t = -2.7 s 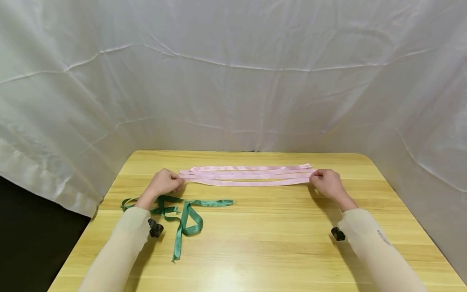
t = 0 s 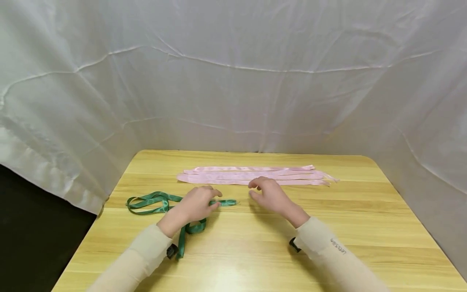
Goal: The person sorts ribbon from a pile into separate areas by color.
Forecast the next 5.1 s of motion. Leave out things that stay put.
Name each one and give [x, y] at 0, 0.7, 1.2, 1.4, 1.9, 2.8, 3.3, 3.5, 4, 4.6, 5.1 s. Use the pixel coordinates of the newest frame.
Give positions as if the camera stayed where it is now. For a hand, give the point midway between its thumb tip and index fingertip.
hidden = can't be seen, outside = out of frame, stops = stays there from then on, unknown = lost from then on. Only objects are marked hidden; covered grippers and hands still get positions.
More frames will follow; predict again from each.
green satin ribbon: [199, 228] [200, 227] [200, 228] [200, 229] [203, 228] [207, 198] [221, 193] [231, 192] [248, 190] [258, 193] [258, 206]

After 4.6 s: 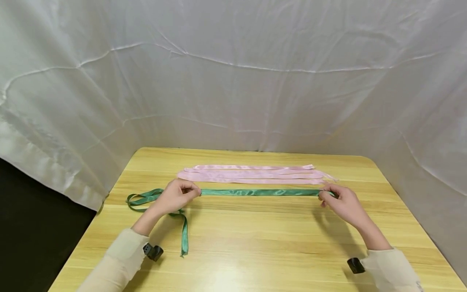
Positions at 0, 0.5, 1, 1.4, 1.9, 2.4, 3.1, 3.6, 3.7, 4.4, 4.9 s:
green satin ribbon: [259, 192] [259, 205] [258, 207] [258, 206] [256, 203] stops
left hand: [202, 194] [204, 202] [203, 205] [205, 204] [204, 202] [198, 195] [188, 207] [187, 215] stops
right hand: [320, 194] [317, 205] [314, 207] [312, 204] [310, 201] [313, 199] [282, 198] [237, 202] [228, 204] [195, 217] [187, 222]

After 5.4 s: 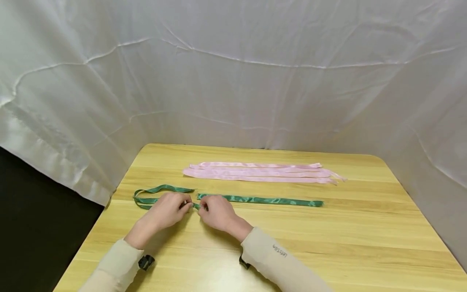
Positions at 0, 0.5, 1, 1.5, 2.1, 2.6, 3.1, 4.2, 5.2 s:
green satin ribbon: [195, 206] [199, 195] [204, 195] [210, 190] [221, 193] [235, 198] [247, 202] [254, 205] [252, 205]
left hand: [193, 206] [189, 199] [188, 198] [184, 196] [187, 196] [196, 199] [204, 202] [207, 205] [200, 204]
right hand: [203, 210] [217, 200] [229, 199] [245, 195] [261, 197] [279, 199] [296, 203] [304, 208] [308, 204]

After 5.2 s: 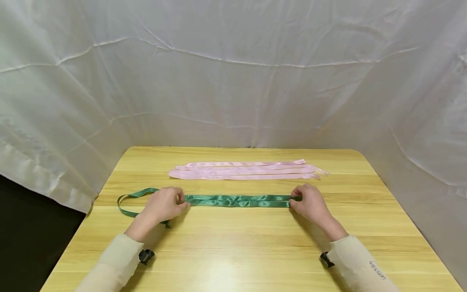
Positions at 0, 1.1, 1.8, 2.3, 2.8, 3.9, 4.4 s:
green satin ribbon: [119, 200] [119, 200] [120, 198] [121, 199] [136, 198] [156, 203] [159, 205]
left hand: [187, 205] [163, 215] [150, 217] [151, 219] [157, 215] [158, 212] [159, 210]
right hand: [293, 199] [221, 197] [176, 215] [163, 219] [167, 217] [190, 202] [209, 204]

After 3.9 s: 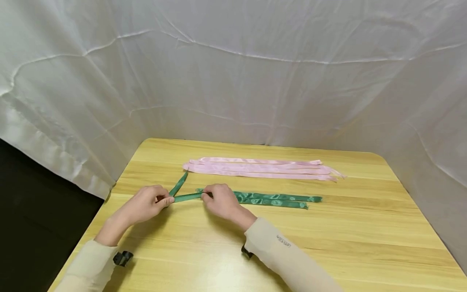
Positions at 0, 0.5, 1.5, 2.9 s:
green satin ribbon: [170, 195] [173, 198] [202, 200] [245, 201]
left hand: [171, 204] [173, 203] [178, 204] [189, 200]
right hand: [203, 197] [221, 199] [252, 196] [304, 203]

